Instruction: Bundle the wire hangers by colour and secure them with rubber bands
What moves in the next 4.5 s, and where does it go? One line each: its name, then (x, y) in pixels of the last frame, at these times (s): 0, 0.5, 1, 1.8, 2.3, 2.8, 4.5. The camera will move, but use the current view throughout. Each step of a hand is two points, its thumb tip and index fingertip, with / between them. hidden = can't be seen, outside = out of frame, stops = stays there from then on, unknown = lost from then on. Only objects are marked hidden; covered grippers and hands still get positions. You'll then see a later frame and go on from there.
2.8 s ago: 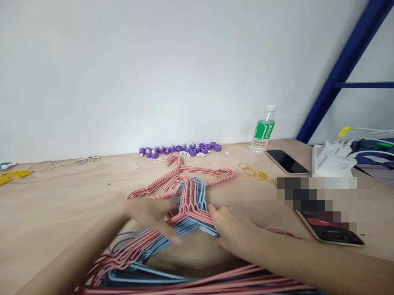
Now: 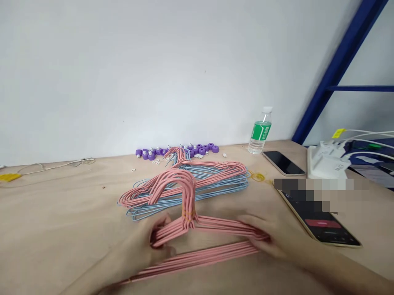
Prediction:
bundle of pink wire hangers: (191, 238) (189, 253) (184, 245) (220, 266) (225, 244) (117, 171) hidden
yellow rubber band: (188, 216) (174, 226) (175, 214) (174, 185) (212, 188) (238, 190) hidden
yellow rubber band: (130, 279) (121, 291) outside hidden hidden (173, 221) hidden
left hand: (175, 244)/(169, 238) (198, 246)/(184, 233) (196, 224)/(183, 224) (236, 251)/(215, 267) (248, 244)/(237, 236) (127, 147)/(110, 172) unknown
right hand: (248, 232)/(232, 222) (273, 247)/(246, 227) (248, 218)/(233, 209) (163, 177)/(164, 180) unknown

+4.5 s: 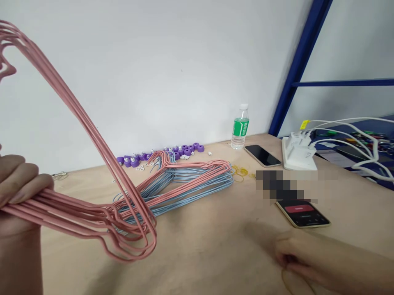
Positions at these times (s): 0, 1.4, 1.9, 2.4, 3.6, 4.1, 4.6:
bundle of pink wire hangers: hidden (150, 195) (168, 197) (166, 196) (161, 176) (159, 173) (159, 174)

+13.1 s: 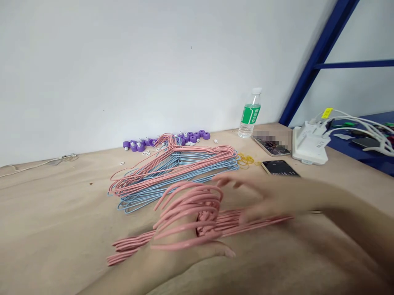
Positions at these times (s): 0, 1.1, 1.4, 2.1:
bundle of pink wire hangers: (200, 225) (193, 216) (192, 218) (192, 220)
yellow rubber band: hidden (221, 199) (211, 216) (205, 221)
left hand: (221, 231)/(206, 216) (206, 213)/(197, 202) (212, 222)/(205, 202) (211, 223)/(205, 202)

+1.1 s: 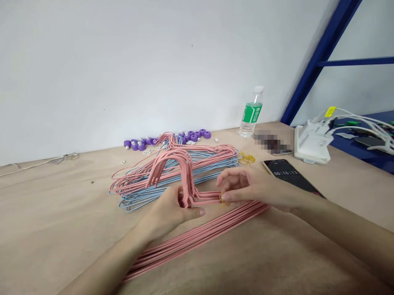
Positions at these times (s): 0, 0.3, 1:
yellow rubber band: (222, 198) (212, 215) (206, 220)
left hand: (207, 212)/(199, 201) (214, 221)/(206, 201) (212, 222)/(206, 201)
right hand: (219, 200)/(218, 189) (209, 214)/(210, 203) (204, 219)/(217, 216)

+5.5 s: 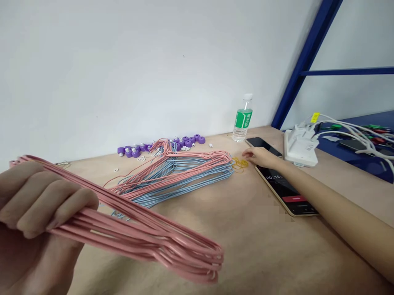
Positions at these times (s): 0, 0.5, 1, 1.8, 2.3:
bundle of pink wire hangers: hidden hidden (157, 233) (161, 237) (165, 244)
yellow rubber band: hidden hidden (204, 213) (200, 194) hidden
right hand: (246, 157)/(239, 158) (241, 157)/(244, 157) (203, 202)/(211, 197) (202, 195)/(205, 196) (194, 205)/(196, 205)

